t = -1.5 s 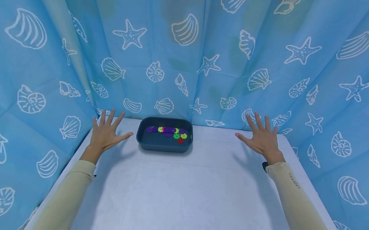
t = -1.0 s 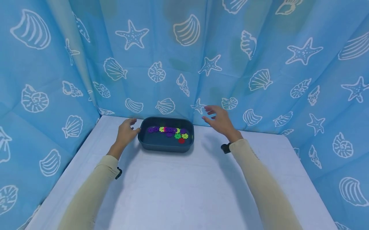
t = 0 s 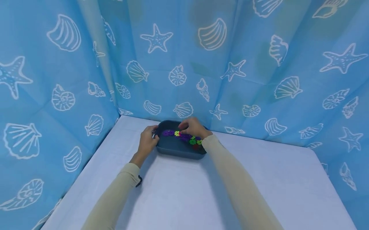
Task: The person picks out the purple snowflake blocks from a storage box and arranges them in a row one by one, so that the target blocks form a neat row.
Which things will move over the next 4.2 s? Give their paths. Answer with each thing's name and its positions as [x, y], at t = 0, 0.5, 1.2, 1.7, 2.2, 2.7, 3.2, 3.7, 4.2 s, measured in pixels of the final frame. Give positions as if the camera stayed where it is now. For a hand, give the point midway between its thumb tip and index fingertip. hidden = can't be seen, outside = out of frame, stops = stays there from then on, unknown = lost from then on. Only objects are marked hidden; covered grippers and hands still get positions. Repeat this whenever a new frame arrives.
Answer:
purple snowflake block: hidden hidden hidden [179, 136] [179, 135] [177, 135] [178, 132] [193, 125] [214, 128]
right hand: [183, 129] [185, 135] [182, 135] [180, 136] [179, 137] [177, 136] [179, 132] [194, 125] [214, 128]

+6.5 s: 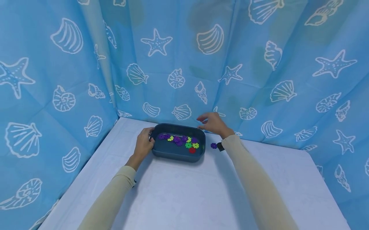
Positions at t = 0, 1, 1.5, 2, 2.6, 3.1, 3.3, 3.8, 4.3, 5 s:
purple snowflake block: hidden [176, 139] [175, 139] [175, 137] [184, 128] [206, 129] [213, 132] [222, 144] stops
right hand: [199, 124] [177, 138] [176, 139] [176, 137] [184, 129] [205, 129] [213, 133] [221, 143] stops

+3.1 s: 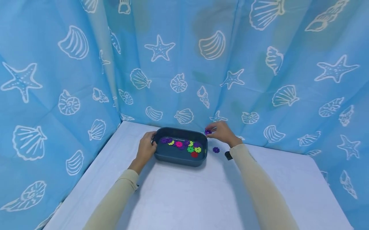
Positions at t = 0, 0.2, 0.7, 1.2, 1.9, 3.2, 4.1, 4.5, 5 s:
purple snowflake block: [208, 132] [215, 136] [224, 148] [223, 149] stops
right hand: [207, 132] [215, 136] [223, 147] [223, 149] [223, 149] [180, 130] [173, 143] [176, 144] [175, 145]

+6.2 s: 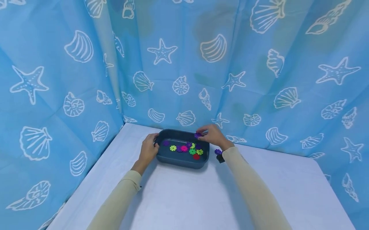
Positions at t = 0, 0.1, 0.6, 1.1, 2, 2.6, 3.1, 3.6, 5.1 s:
purple snowflake block: [197, 135] [201, 135] [219, 140] [231, 152] [232, 153] stops
right hand: [199, 134] [203, 135] [220, 140] [232, 150] [233, 152] [233, 152] [219, 133] [191, 130] [180, 147]

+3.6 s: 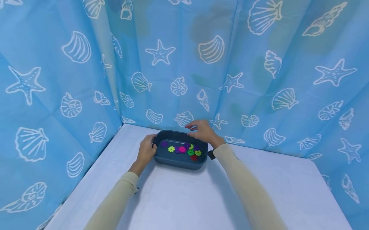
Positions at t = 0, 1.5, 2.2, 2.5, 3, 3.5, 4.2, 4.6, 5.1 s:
purple snowflake block: hidden [178, 148] [177, 147] [178, 143] [187, 136] [197, 136] [228, 144] [238, 153] [237, 156]
right hand: [189, 130] [178, 148] [178, 146] [179, 142] [187, 136] [198, 135] [227, 143] [237, 152] [237, 154]

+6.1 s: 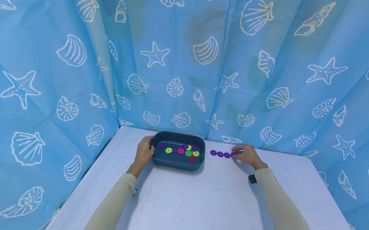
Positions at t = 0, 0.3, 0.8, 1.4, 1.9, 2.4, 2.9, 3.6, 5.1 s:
purple snowflake block: [175, 150] [175, 150] [175, 150] [175, 150] [175, 150] [175, 150] [174, 149] [174, 149] [173, 142]
right hand: [233, 152] [232, 148] [213, 136] [181, 131] [173, 143] [175, 148] [174, 148] [173, 149] [175, 142]

